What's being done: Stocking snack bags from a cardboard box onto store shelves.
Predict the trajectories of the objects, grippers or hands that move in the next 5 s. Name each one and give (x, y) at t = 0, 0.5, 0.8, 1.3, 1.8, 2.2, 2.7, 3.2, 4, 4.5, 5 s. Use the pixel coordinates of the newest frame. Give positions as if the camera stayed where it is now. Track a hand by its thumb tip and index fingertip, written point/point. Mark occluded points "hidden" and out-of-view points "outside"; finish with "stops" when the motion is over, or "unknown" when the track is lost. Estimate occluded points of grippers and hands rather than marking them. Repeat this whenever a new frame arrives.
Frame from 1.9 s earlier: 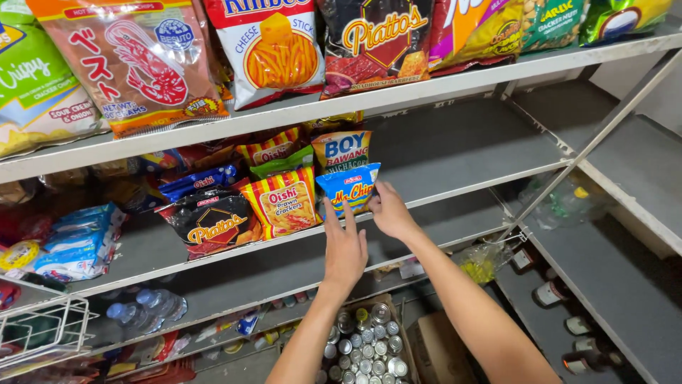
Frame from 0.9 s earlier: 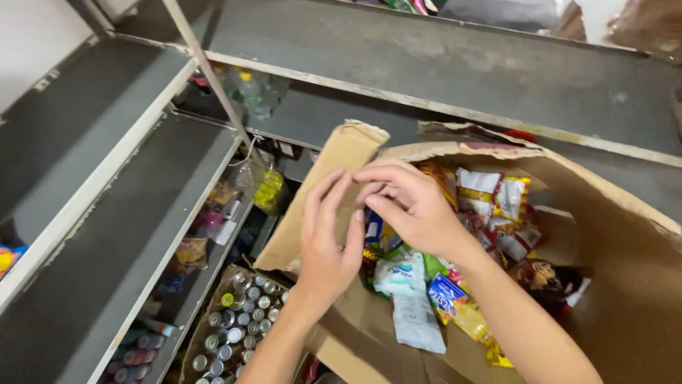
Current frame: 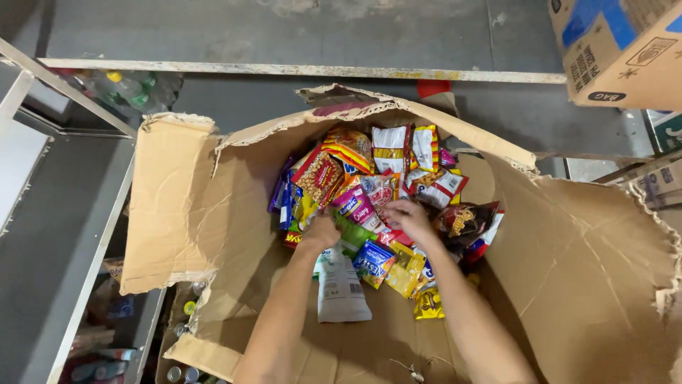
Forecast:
green Magic chips bag: (353, 234) (357, 232) (367, 250) (277, 270) (15, 376) outside outside outside outside outside outside
left hand: (342, 230)/(331, 208) (342, 227)/(350, 216) (344, 229)/(358, 223) (174, 299)/(202, 250) outside outside outside outside outside outside outside
right hand: (391, 211)/(386, 204) (372, 217)/(366, 210) (357, 207)/(343, 215) (284, 257)/(268, 224) (50, 359)/(47, 311) outside outside outside outside outside outside

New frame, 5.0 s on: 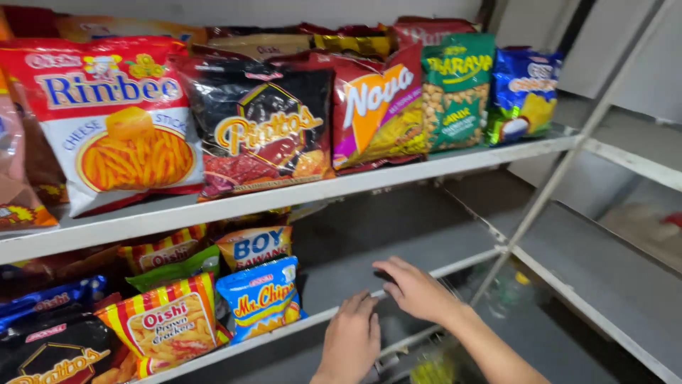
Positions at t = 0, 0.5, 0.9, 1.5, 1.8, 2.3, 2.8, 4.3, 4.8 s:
left hand: (373, 319)/(376, 307) outside outside outside outside outside outside outside outside
right hand: (390, 284)/(377, 264) outside outside outside outside outside outside outside outside

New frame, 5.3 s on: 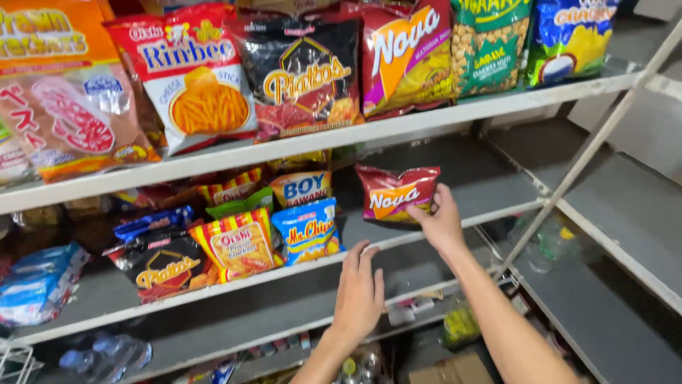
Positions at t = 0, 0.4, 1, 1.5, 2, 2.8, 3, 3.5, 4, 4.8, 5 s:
small dark red Nova chips bag: (396, 194) (378, 166) (361, 150) (347, 148) (356, 148) stops
left hand: (380, 272)/(374, 248) (381, 207)/(371, 186) (368, 183)/(358, 158) (358, 171)/(341, 155) (369, 191)/(364, 167) (391, 337)/(393, 306) outside outside outside outside outside
right hand: (409, 206)/(420, 186) (390, 174)/(401, 160) (374, 153)/(386, 132) (363, 159)/(354, 145) (378, 183)/(367, 160) (451, 322)/(431, 276) outside outside outside outside outside

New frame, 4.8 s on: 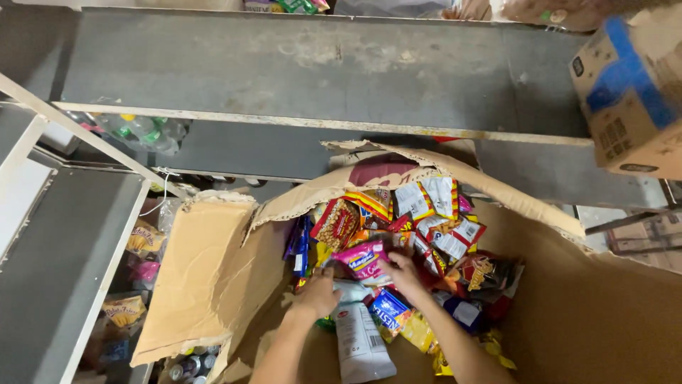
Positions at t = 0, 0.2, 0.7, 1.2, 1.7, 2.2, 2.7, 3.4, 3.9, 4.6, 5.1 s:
pink Magic Thin & Crispy bag: (364, 263) (371, 257) (343, 311) outside outside outside outside outside outside outside outside
left hand: (343, 295)/(331, 274) (353, 269)/(330, 250) (311, 293)/(316, 280) outside outside outside outside outside outside outside outside
right hand: (379, 263)/(388, 255) (390, 246)/(384, 244) (367, 278)/(355, 275) outside/(279, 368) outside outside outside outside outside outside outside

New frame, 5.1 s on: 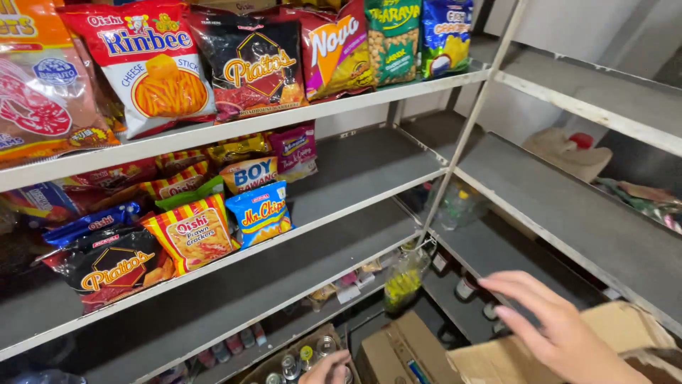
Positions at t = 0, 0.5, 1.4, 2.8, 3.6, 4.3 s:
red Nagaraya cracker nuts bag: outside outside outside outside outside (313, 293)
left hand: (339, 363)/(342, 348) outside outside (599, 380)/outside outside (311, 297)/(271, 276)
right hand: (500, 315)/(487, 286) outside outside outside outside (334, 303)/(329, 266)

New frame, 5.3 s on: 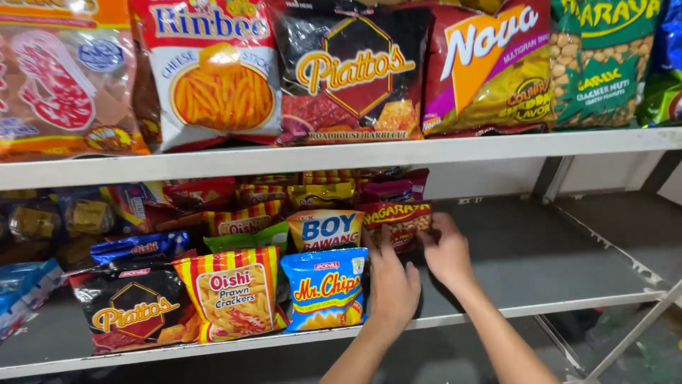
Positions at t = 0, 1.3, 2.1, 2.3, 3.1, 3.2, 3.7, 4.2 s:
red Nagaraya cracker nuts bag: (395, 225) (387, 215) (385, 211) (385, 211) (385, 211) (385, 211) hidden hidden
left hand: (410, 266)/(382, 226) (408, 275)/(392, 229) (408, 339)/(414, 296) outside/(430, 372) unknown
right hand: (422, 232)/(427, 220) (409, 224)/(417, 221) (447, 313)/(440, 287) outside unknown

